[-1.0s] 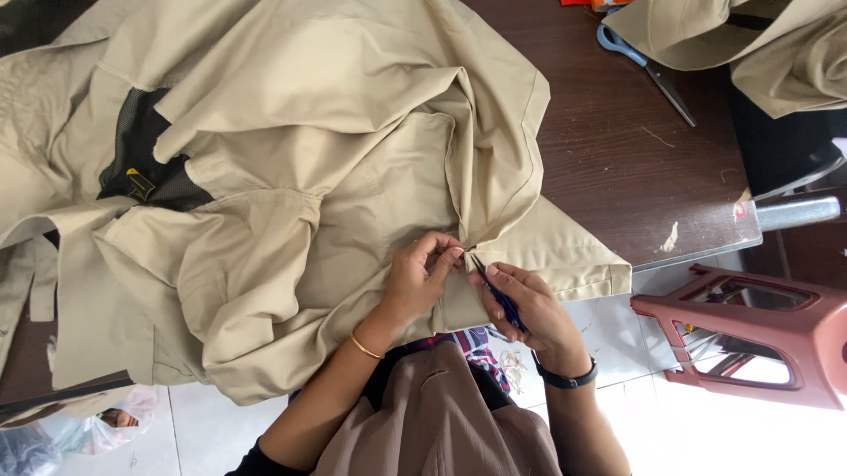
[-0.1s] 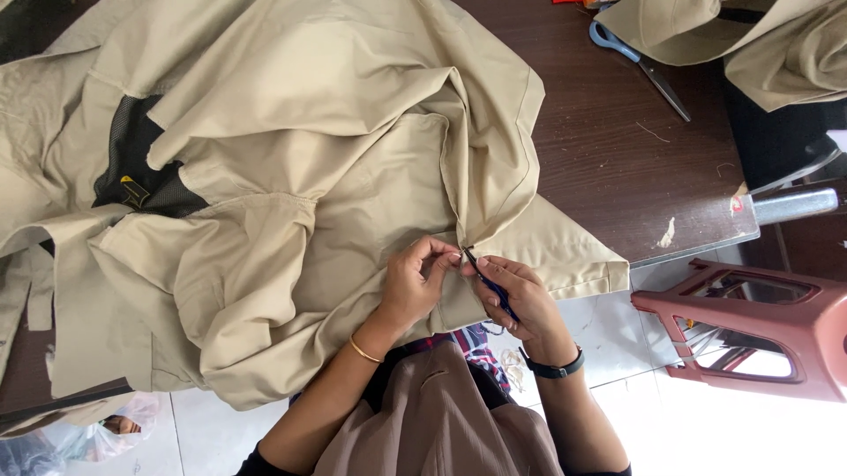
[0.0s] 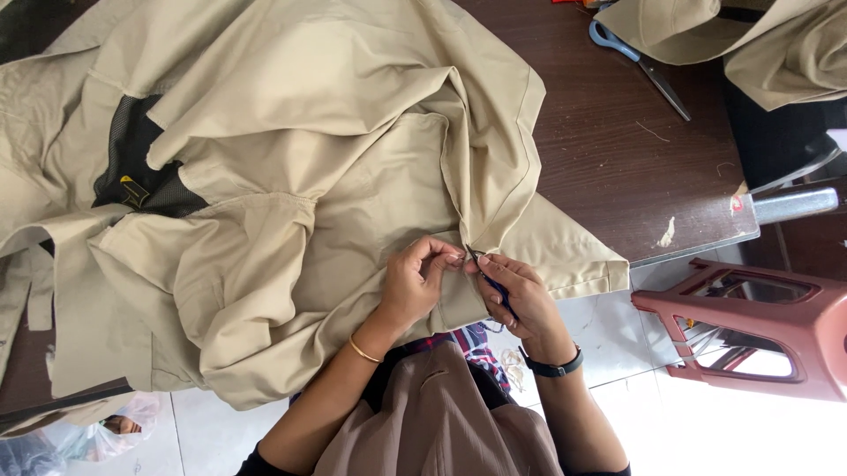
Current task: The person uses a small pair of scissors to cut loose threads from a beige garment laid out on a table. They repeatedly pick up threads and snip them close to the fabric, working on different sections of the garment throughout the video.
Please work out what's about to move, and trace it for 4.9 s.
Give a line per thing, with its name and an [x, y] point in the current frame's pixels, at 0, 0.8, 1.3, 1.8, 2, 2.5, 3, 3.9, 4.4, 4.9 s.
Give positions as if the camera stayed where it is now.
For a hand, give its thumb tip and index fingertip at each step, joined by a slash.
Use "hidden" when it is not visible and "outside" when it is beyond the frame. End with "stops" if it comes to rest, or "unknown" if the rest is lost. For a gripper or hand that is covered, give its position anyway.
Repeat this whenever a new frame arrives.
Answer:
small dark blue thread snips: [492, 282] [506, 285] [493, 292] [472, 282] stops
left hand: [453, 248]/[455, 254] [474, 267]/[465, 255] [448, 265]/[442, 260] [431, 257]/[433, 258] [432, 259]/[434, 258] [433, 261]/[434, 263] [432, 263]/[434, 263] [434, 268]/[435, 267] [427, 262]/[430, 262] [432, 267]/[434, 268]
right hand: [485, 259]/[471, 270] [510, 262]/[478, 255] [483, 273]/[468, 288] [463, 264]/[458, 289] [458, 262]/[452, 285] [457, 258]/[453, 281] [458, 263]/[450, 282] [458, 261]/[454, 284] [462, 261]/[455, 288] [456, 259]/[453, 281]

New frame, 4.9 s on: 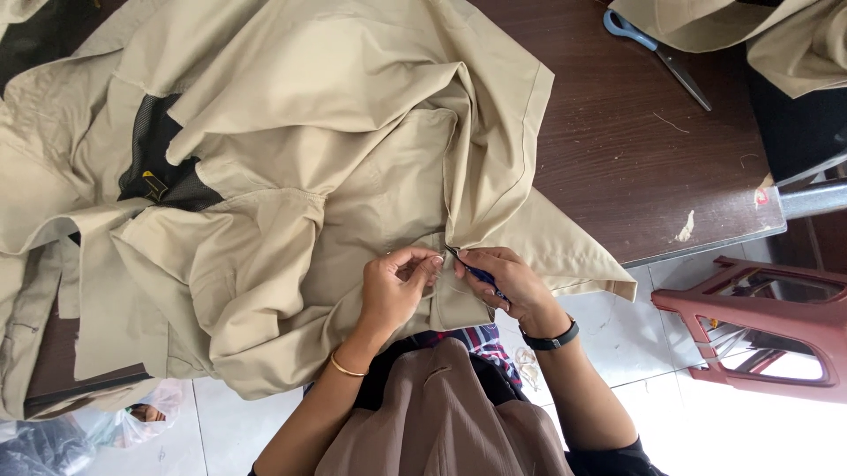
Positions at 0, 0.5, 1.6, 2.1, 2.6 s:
right hand: [463, 252]/[460, 274] [464, 250]/[459, 277] [474, 278]/[472, 265] [472, 273]/[480, 259] [472, 271]/[479, 259]

